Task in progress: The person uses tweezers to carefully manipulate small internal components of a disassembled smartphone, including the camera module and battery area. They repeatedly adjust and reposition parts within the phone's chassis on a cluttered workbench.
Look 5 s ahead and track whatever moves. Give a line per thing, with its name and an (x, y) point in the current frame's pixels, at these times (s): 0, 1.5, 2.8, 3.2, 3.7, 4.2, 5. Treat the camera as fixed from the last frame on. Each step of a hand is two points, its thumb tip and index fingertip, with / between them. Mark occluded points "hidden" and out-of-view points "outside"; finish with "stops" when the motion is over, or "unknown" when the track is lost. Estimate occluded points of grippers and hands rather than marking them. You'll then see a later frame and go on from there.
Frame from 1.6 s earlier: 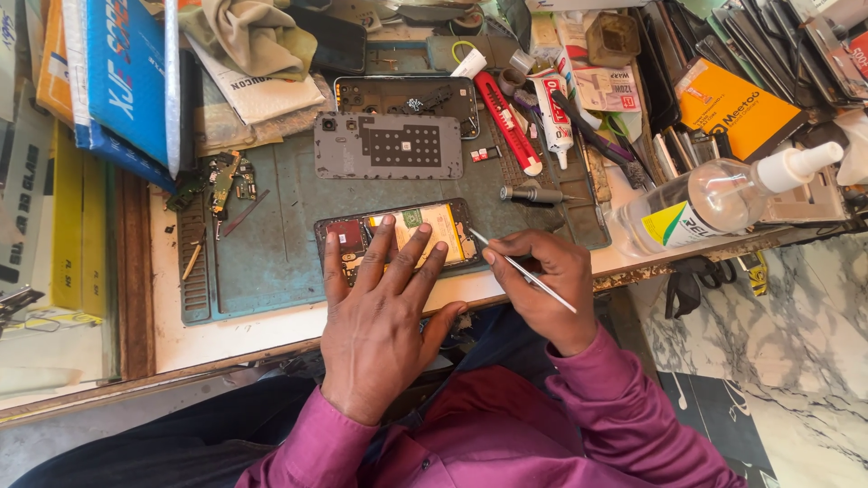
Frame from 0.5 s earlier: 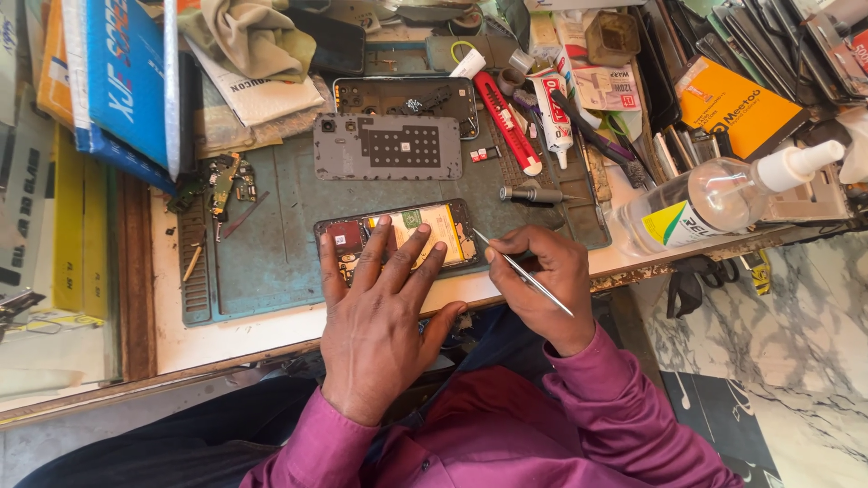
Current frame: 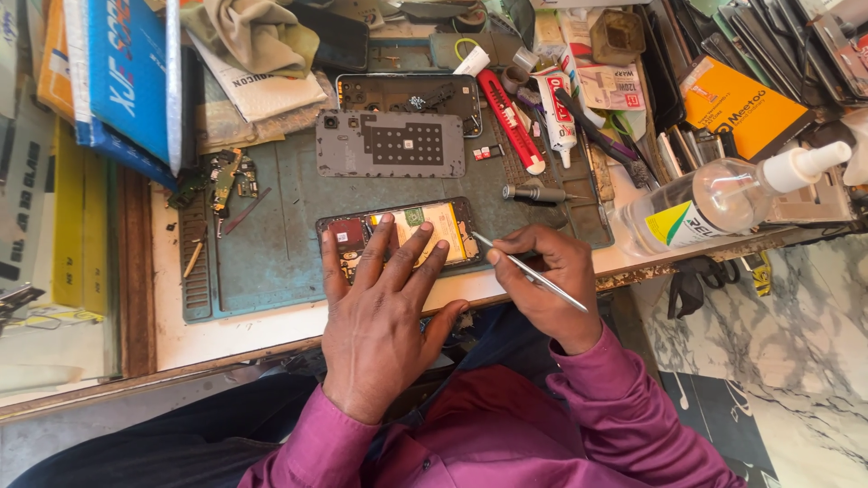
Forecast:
silver metal tweezers: (530, 272) (517, 273) (516, 270) (510, 262) (514, 265) (519, 252) (529, 271)
right hand: (490, 254)/(499, 252) (485, 252)/(492, 249) (483, 251)/(490, 248) (478, 244)/(487, 244) (481, 245)/(490, 244) (483, 233)/(490, 230) (491, 253)/(500, 246)

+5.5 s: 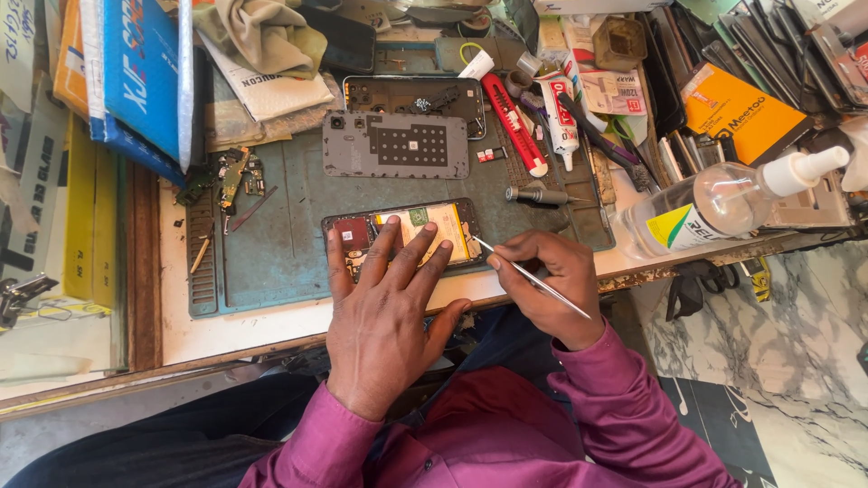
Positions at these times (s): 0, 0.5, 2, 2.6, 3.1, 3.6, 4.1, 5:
silver metal tweezers: (532, 278) (559, 277) (549, 244) (552, 239) (544, 254) (549, 248) (551, 252) (535, 263)
left hand: (464, 303)/(446, 243) (464, 304)/(445, 245) (468, 314)/(458, 252) (468, 314)/(459, 256) stops
right hand: (495, 262)/(503, 256) (523, 267)/(527, 263) (506, 241)/(513, 230) (511, 237)/(521, 238) (503, 245)/(510, 239) (506, 237)/(512, 237) (506, 247)/(525, 253) (499, 246)/(514, 247)

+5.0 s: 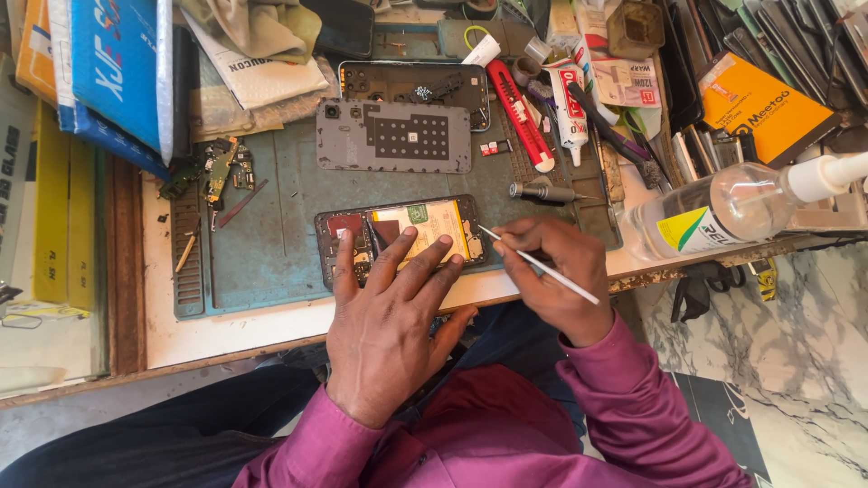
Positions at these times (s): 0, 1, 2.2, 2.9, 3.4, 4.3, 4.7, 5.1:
silver metal tweezers: (538, 264) (555, 248) (556, 245) (549, 272) (552, 302) (552, 301) (567, 251) (554, 265)
left hand: (471, 310)/(456, 261) (472, 311)/(457, 261) (472, 311)/(457, 261) (472, 311)/(456, 262) (467, 314)/(463, 301) (473, 343)/(456, 329) (466, 308)/(459, 257) (471, 313)/(451, 242)
right hand: (502, 246)/(517, 247) (509, 241)/(525, 246) (511, 246)/(519, 234) (509, 250)/(525, 250) (516, 320)/(521, 297) (517, 327)/(523, 305) (526, 250)/(535, 233) (508, 256)/(524, 254)

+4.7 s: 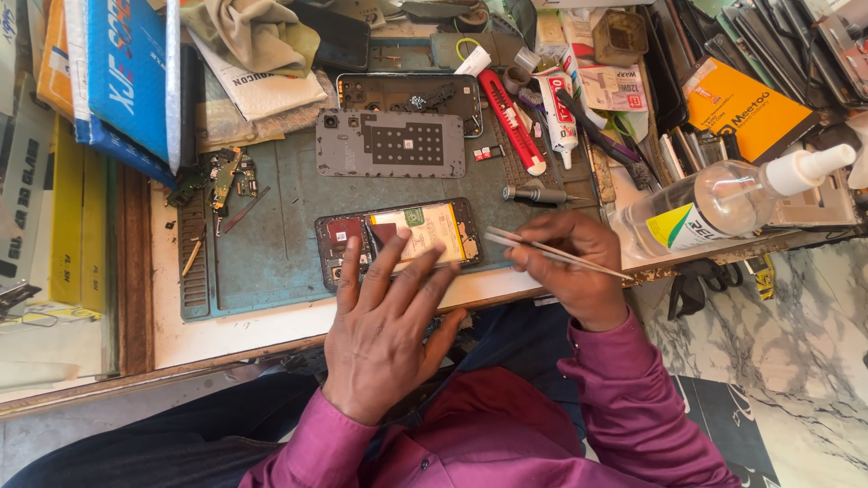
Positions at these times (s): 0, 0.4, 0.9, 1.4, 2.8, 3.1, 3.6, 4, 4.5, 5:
silver metal tweezers: (559, 253) (547, 268) (526, 278) (536, 274) (536, 279) (522, 271) (513, 264) (507, 254) (510, 258) (510, 243)
right hand: (519, 254)/(528, 237) (502, 261)/(517, 258) (493, 255)/(505, 253) (498, 258)/(507, 256) (494, 256)/(510, 259) (490, 248)/(503, 248) (483, 243)/(492, 238) (482, 229)/(494, 228) (481, 231)/(491, 231) (472, 218)/(489, 223)

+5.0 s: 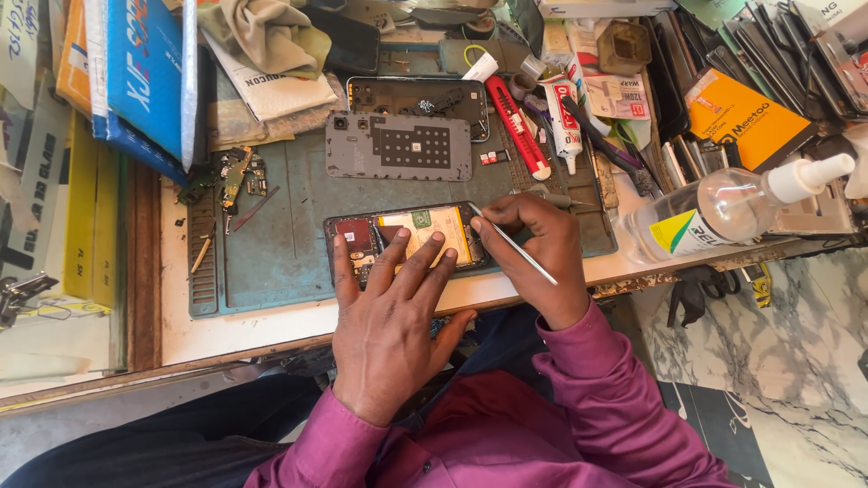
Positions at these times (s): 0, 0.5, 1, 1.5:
silver metal tweezers: (514, 244) (536, 257) (522, 255) (520, 250)
right hand: (477, 219)/(494, 225) (494, 235)/(505, 234) (487, 231)/(502, 232) (486, 226)/(498, 228)

